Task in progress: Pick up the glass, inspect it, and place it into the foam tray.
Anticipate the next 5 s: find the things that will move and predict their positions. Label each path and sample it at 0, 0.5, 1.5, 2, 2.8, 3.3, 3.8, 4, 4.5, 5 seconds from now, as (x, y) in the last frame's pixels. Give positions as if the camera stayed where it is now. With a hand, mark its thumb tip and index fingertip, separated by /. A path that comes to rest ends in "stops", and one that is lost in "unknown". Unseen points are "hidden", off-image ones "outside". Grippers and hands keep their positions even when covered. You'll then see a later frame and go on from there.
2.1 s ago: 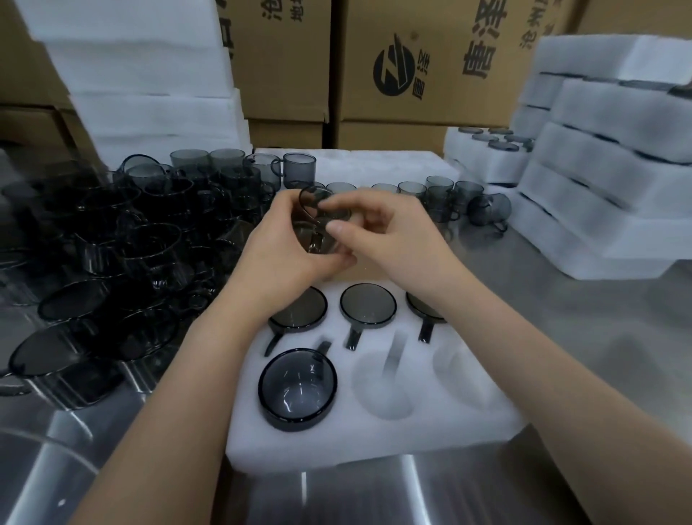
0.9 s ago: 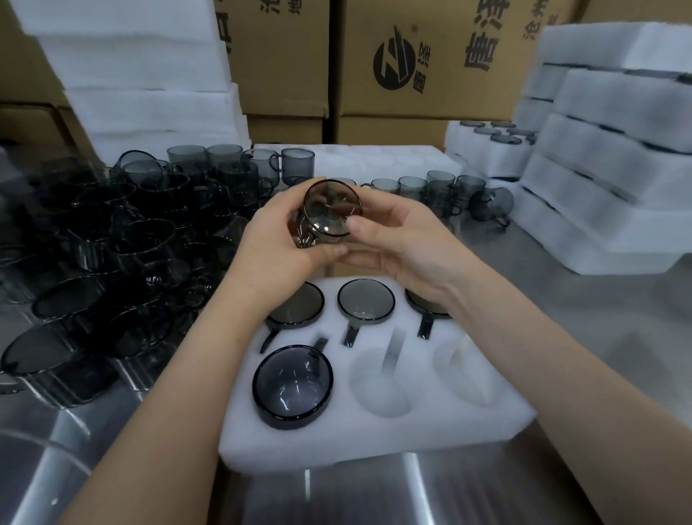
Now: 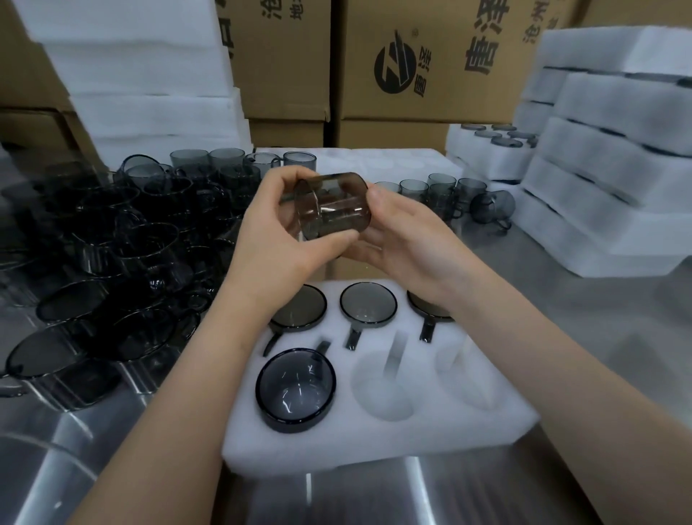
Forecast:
smoky glass cup with handle: (331, 206) (352, 235) (324, 202) (327, 193) (338, 195) (367, 205) (373, 213) (369, 201) (366, 205) (370, 200)
left hand: (355, 239)/(323, 181) (370, 274)/(361, 202) (355, 234)/(320, 170) (325, 199)/(325, 180) (328, 203)/(326, 174) (387, 247)/(386, 171) (374, 255)/(370, 194) (367, 246)/(358, 178) (384, 246)/(367, 173) (394, 253)/(363, 165)
right hand: (363, 195)/(329, 191) (364, 184)/(381, 213) (351, 198)/(357, 233) (369, 204)/(348, 199) (384, 172)/(365, 195) (377, 178)/(363, 175) (403, 183)/(379, 182) (394, 170)/(346, 191) (397, 171)/(359, 197) (399, 161)/(348, 187)

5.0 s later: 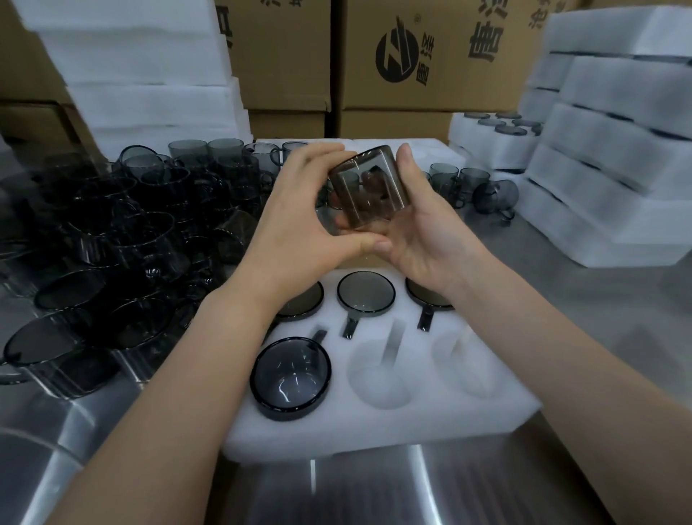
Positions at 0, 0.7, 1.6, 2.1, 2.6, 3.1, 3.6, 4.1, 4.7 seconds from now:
smoky glass cup with handle: (368, 187) (354, 179) (364, 199) (363, 205) (356, 202) (341, 200) (389, 258) (379, 355) (381, 361)
left hand: (391, 240)/(360, 151) (376, 217)/(345, 141) (366, 241)/(363, 165) (359, 246)/(361, 173) (369, 245)/(349, 175) (357, 228)/(329, 201) (326, 222)/(335, 223) (321, 226)/(325, 240) (331, 235)/(326, 255)
right hand: (397, 146)/(345, 174) (398, 154)/(357, 175) (356, 199)/(360, 179) (373, 172)/(371, 193) (378, 176)/(345, 183) (333, 216)/(338, 172) (379, 235)/(380, 187) (321, 313)/(405, 339) (316, 343)/(397, 336)

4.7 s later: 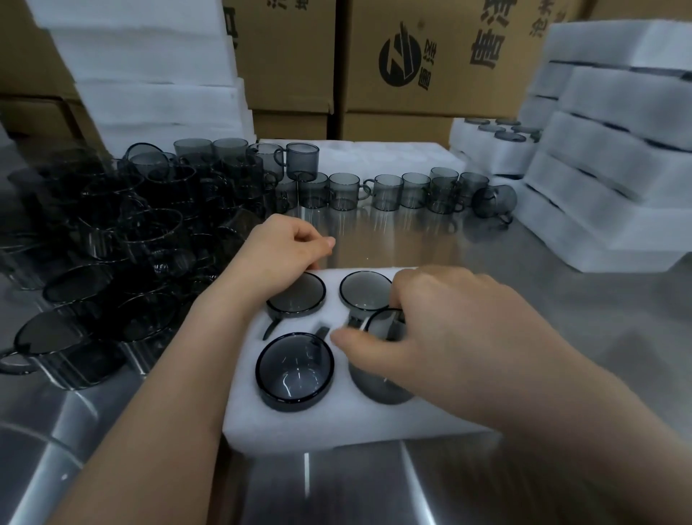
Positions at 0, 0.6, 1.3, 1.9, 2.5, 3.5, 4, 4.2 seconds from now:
smoky glass cup with handle: (383, 357) (391, 350) (387, 375) (386, 361) stops
smoky glass cup with handle: (494, 202) (494, 202) (494, 202) (494, 202) (492, 198) (367, 196) (361, 225) (360, 237)
left hand: (334, 235)/(329, 254) (334, 235)/(330, 258) (322, 239)/(326, 261) (326, 236)/(326, 256) (351, 252)/(323, 275) (374, 235)/(358, 197) (374, 255)/(360, 198) (362, 267)/(355, 189)
right hand: (322, 338)/(399, 334) (348, 391)/(385, 336) (297, 270)/(322, 217) (311, 269)/(299, 255) (480, 205)/(501, 195) (368, 203)/(360, 177) (358, 245)/(361, 189) (344, 260)/(357, 215)

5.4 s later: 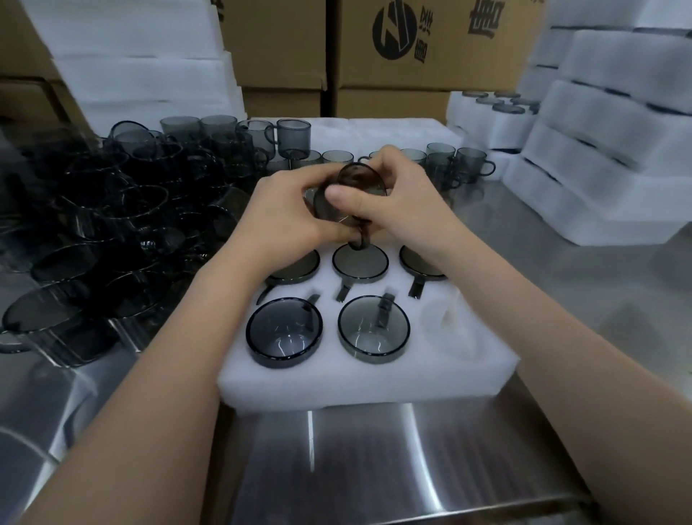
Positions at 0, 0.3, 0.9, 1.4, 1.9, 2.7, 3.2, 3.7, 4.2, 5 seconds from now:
smoky glass cup with handle: (351, 195) (352, 191) (329, 164) (343, 175) (361, 188) (361, 188) (358, 180) (351, 183) (357, 180) (366, 180)
left hand: (362, 236)/(363, 175) (366, 229)/(358, 175) (353, 205)/(324, 150) (349, 203)/(337, 139) (361, 225)/(356, 158) (353, 219)/(354, 157) (377, 224)/(367, 147) (369, 216)/(363, 159) (378, 230)/(367, 118) (374, 228)/(377, 116)
right hand: (325, 193)/(362, 188) (370, 156)/(359, 184) (358, 184)/(342, 143) (355, 175)/(351, 143) (378, 152)/(381, 175) (387, 145)/(387, 174) (338, 189)/(347, 148) (370, 147)/(344, 155) (376, 136)/(334, 165) (376, 133)/(323, 151)

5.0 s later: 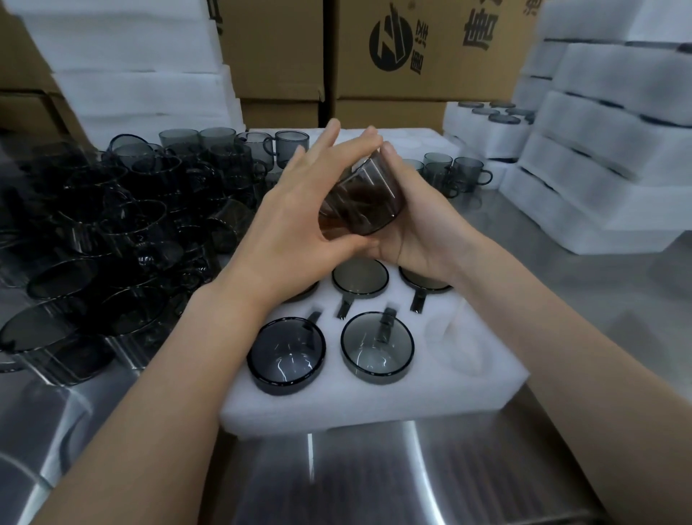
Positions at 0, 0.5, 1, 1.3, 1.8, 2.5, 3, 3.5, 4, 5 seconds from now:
smoky glass cup with handle: (365, 196) (351, 203) (366, 202) (342, 196) (334, 178) (338, 191) (339, 193) (343, 181) (352, 190) (436, 284)
left hand: (374, 241)/(375, 132) (371, 233)/(355, 144) (375, 245)/(378, 143) (315, 226)/(353, 141) (364, 209)/(336, 140) (355, 223)/(350, 155) (357, 225)/(346, 160) (367, 210)/(338, 147) (361, 225)/(347, 157) (317, 192)/(338, 196)
right hand: (375, 147)/(322, 165) (353, 181)/(343, 175) (380, 159)/(372, 170) (369, 171)/(372, 193) (380, 159)/(362, 173) (375, 161)/(384, 204) (389, 156)/(370, 194) (376, 166)/(373, 168) (384, 177)/(387, 182) (408, 261)/(440, 248)

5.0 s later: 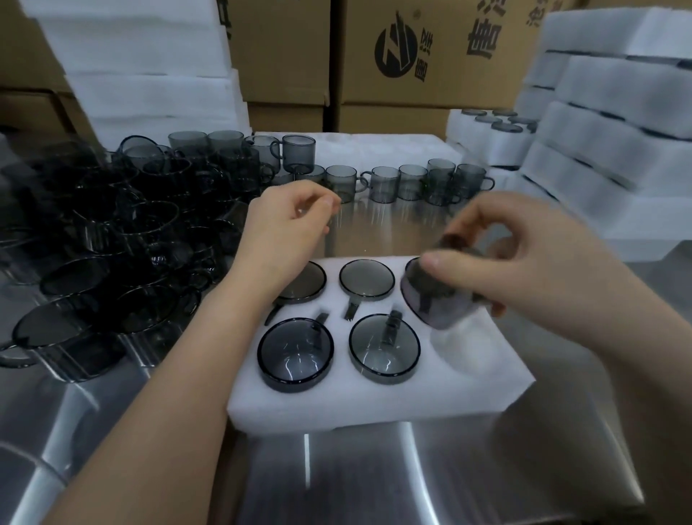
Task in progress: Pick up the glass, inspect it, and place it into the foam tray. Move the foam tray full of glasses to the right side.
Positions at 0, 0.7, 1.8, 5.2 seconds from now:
smoky glass cup with handle: (443, 288) (472, 332) (470, 359) hidden
left hand: (325, 197)/(347, 200) (364, 261)/(355, 271) (356, 244)/(342, 269) unknown
right hand: (417, 266)/(447, 254) (419, 356)/(456, 310) (358, 272)/(353, 228) unknown

